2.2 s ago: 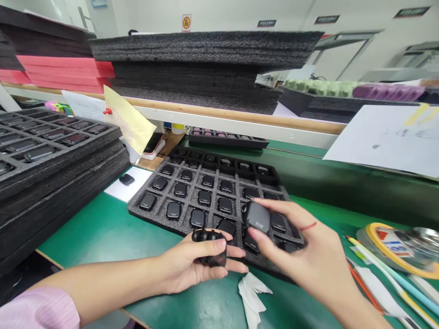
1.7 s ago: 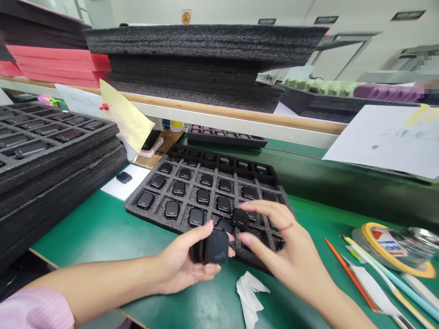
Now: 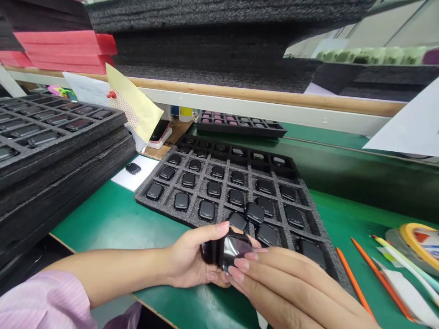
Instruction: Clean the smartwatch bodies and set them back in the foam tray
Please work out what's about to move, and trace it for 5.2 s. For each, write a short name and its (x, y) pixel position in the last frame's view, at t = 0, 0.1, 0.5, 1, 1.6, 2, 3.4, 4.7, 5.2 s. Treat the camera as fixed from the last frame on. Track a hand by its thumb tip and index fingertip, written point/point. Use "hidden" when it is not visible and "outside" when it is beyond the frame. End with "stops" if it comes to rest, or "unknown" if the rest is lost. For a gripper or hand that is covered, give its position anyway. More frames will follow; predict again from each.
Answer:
black smartwatch body: (235, 251) (234, 249) (236, 253) (274, 210) (256, 209) (256, 209) (256, 209) hidden hidden
black smartwatch body: (217, 251) (215, 251) (215, 246) (219, 239) (229, 250) (233, 251) (233, 251) (260, 206) (261, 206)
black smartwatch body: (207, 252) (206, 253) (206, 244) (207, 238) (211, 250) (212, 252) (214, 255) (222, 258) (234, 254)
left hand: (230, 219)/(252, 250) (232, 220)/(249, 250) (232, 220)/(235, 243) (237, 229)/(231, 236) (230, 214)/(242, 248) (228, 213)/(242, 251) (230, 216)/(246, 249) (238, 220)/(235, 262) (236, 216)/(250, 259)

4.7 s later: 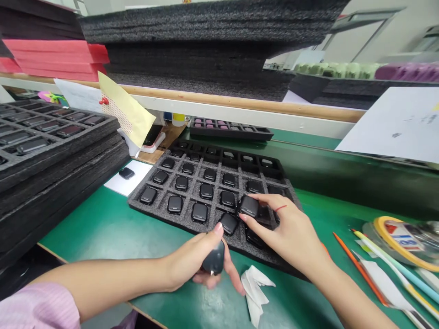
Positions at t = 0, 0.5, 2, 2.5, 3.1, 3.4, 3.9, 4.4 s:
black smartwatch body: (214, 258) (225, 253) (225, 251) (224, 255) (270, 196) (251, 202) (242, 209) (214, 155)
left hand: (228, 221)/(227, 261) (226, 217)/(240, 258) (222, 214)/(237, 253) (217, 211)/(236, 255) (232, 225)/(232, 266) (242, 237)/(236, 278) (241, 245)/(234, 279) (244, 266)/(230, 280)
right hand: (244, 211)/(251, 196) (225, 266)/(229, 260) (247, 285)/(220, 275) (220, 264)/(224, 236) (259, 202)/(263, 188) (246, 207)/(248, 189) (244, 221)/(234, 204) (208, 160)/(211, 153)

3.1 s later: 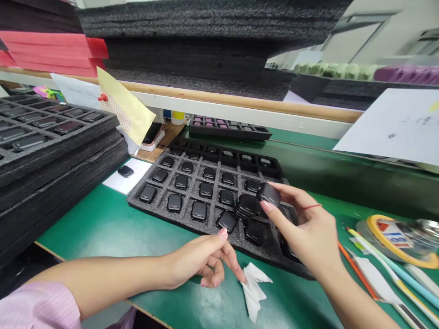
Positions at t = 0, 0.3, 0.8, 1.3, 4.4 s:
black smartwatch body: (269, 195) (250, 201) (241, 207) (213, 154) hidden
left hand: (232, 222)/(232, 263) (242, 234)/(235, 275) (241, 243)/(234, 276) (244, 262)/(229, 277) unknown
right hand: (258, 200)/(263, 187) (245, 205)/(248, 187) (243, 218)/(233, 202) (208, 158)/(210, 151) (215, 156)/(220, 144)

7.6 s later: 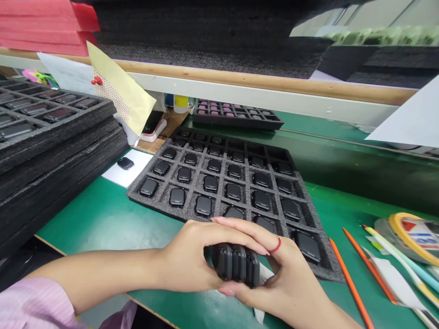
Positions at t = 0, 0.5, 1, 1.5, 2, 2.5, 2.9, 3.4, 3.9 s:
stack of three black smartwatch bodies: (236, 263) (236, 270) (242, 256) (241, 256) (242, 255) (236, 252) (236, 252) (230, 251) (231, 252)
left hand: (258, 296)/(267, 259) (261, 295)/(276, 277) outside/(273, 255) outside/(271, 259) (254, 265)/(262, 241) (258, 276)/(256, 245) (266, 317)/(254, 247) (262, 294)/(259, 255) (268, 298)/(266, 255)
right hand: (215, 279)/(217, 219) (227, 291)/(230, 191) (219, 272)/(250, 199) (218, 273)/(250, 196) (224, 257)/(253, 197) (223, 255)/(224, 215) (219, 258)/(225, 214) (218, 258)/(233, 208) (221, 259)/(238, 200)

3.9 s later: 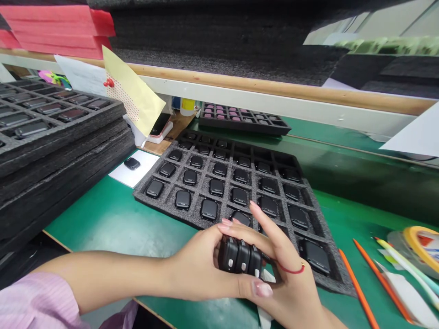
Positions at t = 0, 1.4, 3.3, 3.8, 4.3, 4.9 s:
stack of three black smartwatch bodies: (240, 258) (241, 276) (242, 270) (241, 268) (242, 272) (240, 271)
orange stick tool: (359, 289) (366, 291) hidden outside (341, 315) (378, 298)
left hand: (279, 307)/(276, 262) outside/(256, 272) (262, 308)/(252, 268) (259, 309)/(251, 266) (266, 323)/(254, 269) (264, 321)/(253, 269)
right hand: (228, 264)/(249, 205) (363, 278)/(385, 302) unknown

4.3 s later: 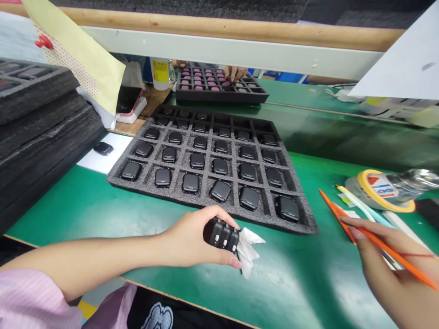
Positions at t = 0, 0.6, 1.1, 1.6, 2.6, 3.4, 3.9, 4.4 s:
stack of three black smartwatch bodies: (222, 235) (221, 235) (221, 235) (222, 236) (218, 233) (210, 204) stops
orange stick tool: (305, 251) (333, 232) stops
white and yellow toothbrush: (366, 211) (366, 211) (403, 211) (278, 248) (309, 227) hidden hidden hidden
teal and green pen-shaped tool: (381, 220) (381, 220) (381, 220) (381, 220) (381, 220) (328, 222) (257, 234) (252, 237)
left hand: (243, 272)/(234, 230) (242, 272)/(232, 230) (242, 274)/(233, 230) (243, 275)/(232, 231) (239, 265)/(229, 227) (234, 231)/(220, 196) (230, 228)/(222, 197) (229, 228)/(221, 198)

